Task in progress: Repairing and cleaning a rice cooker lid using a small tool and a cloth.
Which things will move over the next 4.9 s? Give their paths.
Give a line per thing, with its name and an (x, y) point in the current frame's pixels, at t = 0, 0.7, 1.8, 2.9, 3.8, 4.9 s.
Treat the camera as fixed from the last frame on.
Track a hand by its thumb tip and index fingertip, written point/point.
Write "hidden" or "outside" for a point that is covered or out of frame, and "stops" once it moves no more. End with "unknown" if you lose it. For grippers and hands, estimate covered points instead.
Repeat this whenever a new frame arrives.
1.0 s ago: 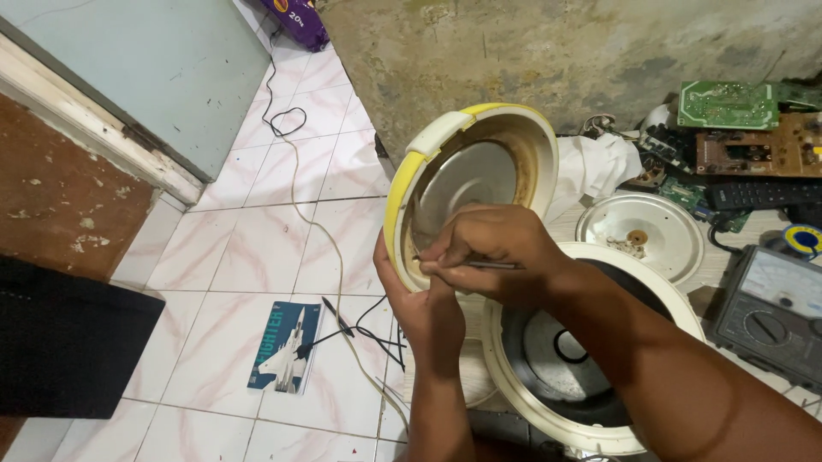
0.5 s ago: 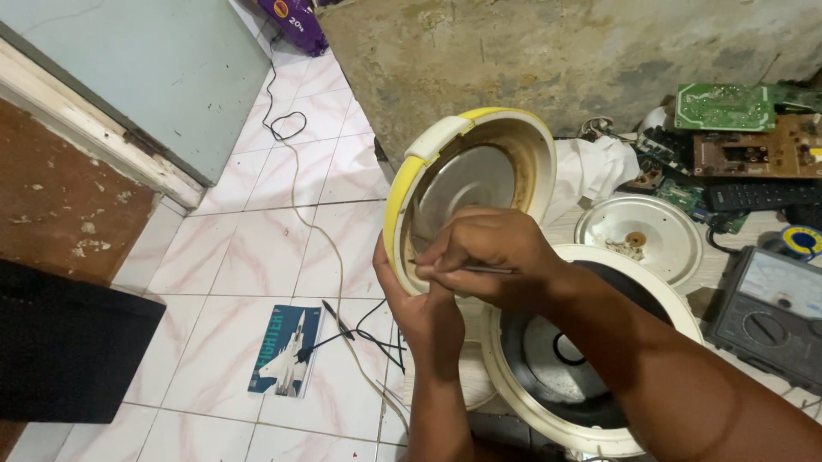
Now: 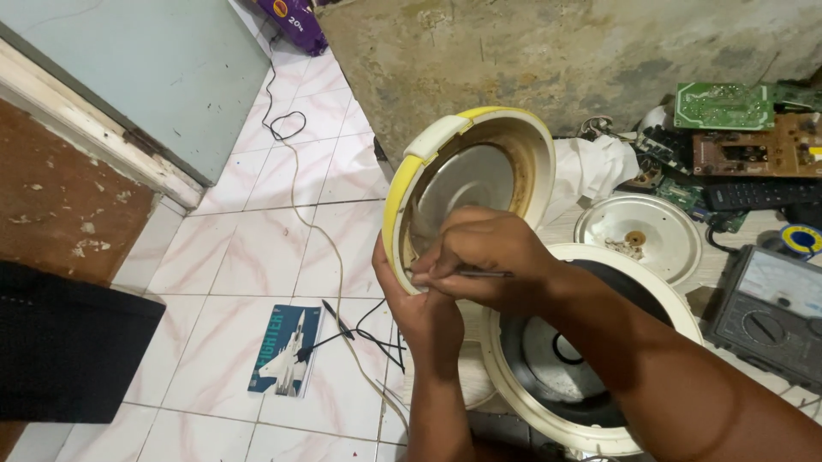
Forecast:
yellow and cream rice cooker lid: (466, 190) (460, 207) (470, 208) stops
thin metal tool: (469, 273) (596, 217) (795, 452) outside outside outside
white cloth: (578, 172) (578, 172) (578, 172) (578, 172) (600, 173) outside
left hand: (453, 266)/(381, 230) (432, 266)/(378, 234) (730, 439)/(746, 423) (703, 427)/(692, 387) (592, 176)/(577, 161) (812, 334)/outside
right hand: (422, 281)/(436, 280) (520, 215)/(553, 208) (733, 436)/(762, 438) (800, 385)/(807, 385) outside outside

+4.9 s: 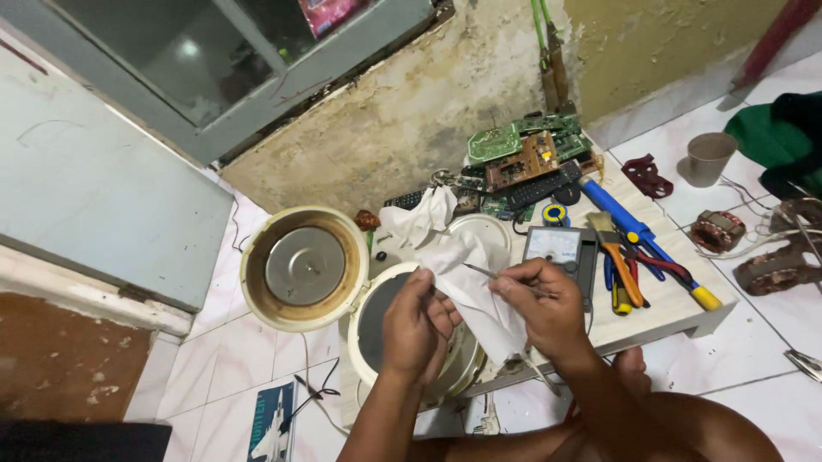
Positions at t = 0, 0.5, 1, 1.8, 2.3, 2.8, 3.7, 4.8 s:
thin metal tool: (498, 278) (529, 298) (509, 299) hidden hidden hidden hidden hidden
white cloth: (475, 289) (487, 311) (476, 323) (381, 329) (402, 283) (337, 282) (338, 286) (353, 292)
left hand: (430, 276)/(440, 276) (470, 283)/(462, 263) (454, 288)/(445, 272) (382, 339)/(364, 325) (246, 339)/(244, 338) (242, 328)/(228, 304) (245, 330)/(234, 302) (236, 335)/(236, 303)
right hand: (500, 284)/(503, 278) (508, 292)/(515, 291) (501, 301)/(509, 297) (513, 290)/(488, 289) (421, 277)/(434, 268) (361, 280)/(354, 276) (364, 285)/(357, 282) (364, 281)/(358, 264)

